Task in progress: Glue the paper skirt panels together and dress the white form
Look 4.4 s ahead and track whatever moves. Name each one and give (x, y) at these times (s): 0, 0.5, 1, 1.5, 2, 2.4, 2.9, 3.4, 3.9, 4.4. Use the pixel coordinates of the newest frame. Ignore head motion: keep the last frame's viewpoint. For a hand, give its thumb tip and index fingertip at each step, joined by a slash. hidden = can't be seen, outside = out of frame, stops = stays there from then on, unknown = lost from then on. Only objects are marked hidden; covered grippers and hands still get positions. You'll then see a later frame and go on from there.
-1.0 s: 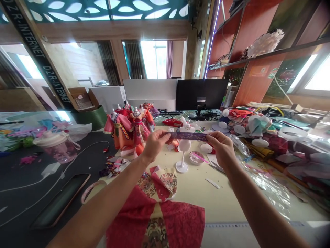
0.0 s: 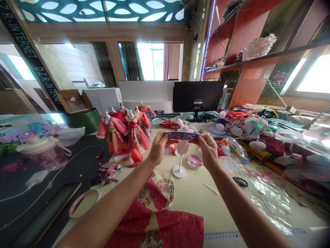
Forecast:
purple patterned paper strip: (184, 136) (183, 138) (185, 140) (185, 141) (181, 145) (182, 149) (179, 146) (174, 148) (176, 151) (179, 152)
white miniature dress form on stand: (183, 147) (183, 147) (183, 149) (183, 152) (180, 155) (180, 159) (178, 156) (176, 156) (176, 157) (177, 159)
left hand: (170, 133)/(170, 135) (174, 134)/(173, 135) (181, 136)/(180, 136) (184, 138)/(182, 140) (183, 142)/(183, 141) (185, 147)/(186, 134) (173, 137)/(175, 136) (178, 151)/(177, 137) (177, 152)/(176, 140) (179, 151)/(177, 142)
right hand: (199, 135)/(199, 137) (195, 135)/(196, 137) (190, 136)/(191, 137) (186, 139)/(188, 139) (184, 143)/(184, 142) (183, 149)/(179, 145) (183, 146)/(184, 147) (181, 149)/(182, 150) (182, 151)/(182, 153) (187, 149)/(189, 152)

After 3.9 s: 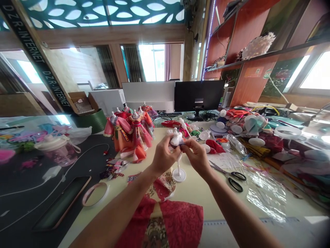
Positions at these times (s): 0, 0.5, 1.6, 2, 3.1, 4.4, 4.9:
purple patterned paper strip: (177, 146) (179, 146) (179, 146) (178, 146) (179, 147) (186, 153) (188, 155)
white miniature dress form on stand: (177, 152) (178, 153) (177, 153) (176, 152) (178, 152) (185, 159) (186, 162)
left hand: (178, 146)/(177, 136) (180, 146)/(177, 138) (178, 143)/(175, 137) (179, 143)/(175, 137) (184, 147)/(180, 137) (190, 155)/(187, 133) (192, 159)/(187, 136)
right hand: (182, 145)/(182, 148) (187, 144)/(188, 146) (189, 145)/(189, 146) (187, 145)/(188, 146) (186, 148)/(182, 146) unknown

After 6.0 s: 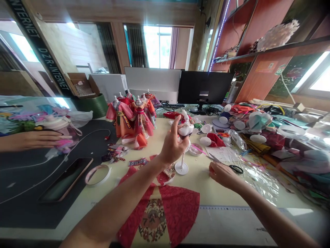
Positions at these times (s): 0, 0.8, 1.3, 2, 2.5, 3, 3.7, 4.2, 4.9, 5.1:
thin white strip: (201, 158) (189, 141) (189, 142) (188, 139) (187, 139) (185, 137) (189, 140) (188, 136) stops
left hand: (186, 136)/(182, 116) (186, 138)/(183, 116) (187, 136)/(185, 118) (186, 136)/(186, 121) (186, 136)/(185, 123) (186, 136)/(185, 122) (184, 135)/(184, 122) (185, 136)/(186, 122) stops
right hand: (214, 173)/(212, 174) (192, 146)/(192, 145) (192, 146)/(192, 145) (191, 143)/(190, 141) (190, 143)/(189, 141) (189, 141)/(188, 140) (193, 143)/(191, 140) (192, 140)/(192, 139) stops

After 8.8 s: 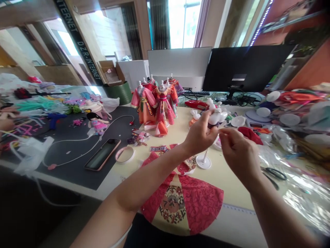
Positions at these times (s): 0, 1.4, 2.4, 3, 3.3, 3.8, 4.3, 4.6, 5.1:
purple patterned paper strip: (212, 127) (215, 128) (220, 128) (218, 128) (218, 128) (217, 129) (216, 126) stops
white miniature dress form on stand: (212, 136) (216, 137) stops
thin white strip: (218, 130) (224, 127) hidden (230, 130) (228, 132) (224, 130) (228, 132) (226, 132) (221, 132)
left hand: (216, 127)/(217, 110) (218, 128)/(221, 112) (225, 129)/(225, 113) (220, 129)/(223, 112) (221, 129)/(225, 113) (223, 129)/(224, 113) (217, 129)/(225, 112) stops
right hand: (223, 135)/(220, 131) (230, 135)/(224, 127) (231, 131)/(228, 130) (237, 137)/(233, 130) (231, 137)/(228, 131) (228, 136)/(226, 132) (233, 138)/(229, 133) (232, 137)/(229, 135) (226, 137)/(222, 135)

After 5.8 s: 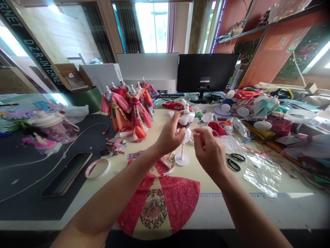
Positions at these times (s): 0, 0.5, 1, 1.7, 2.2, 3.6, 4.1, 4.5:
right hand: (196, 135)/(194, 132) (194, 129)/(192, 129) (197, 131)/(193, 126) (195, 130)/(194, 129) (195, 131)/(194, 129) (199, 132)/(195, 127) (197, 132)/(194, 127) (196, 131)/(193, 127)

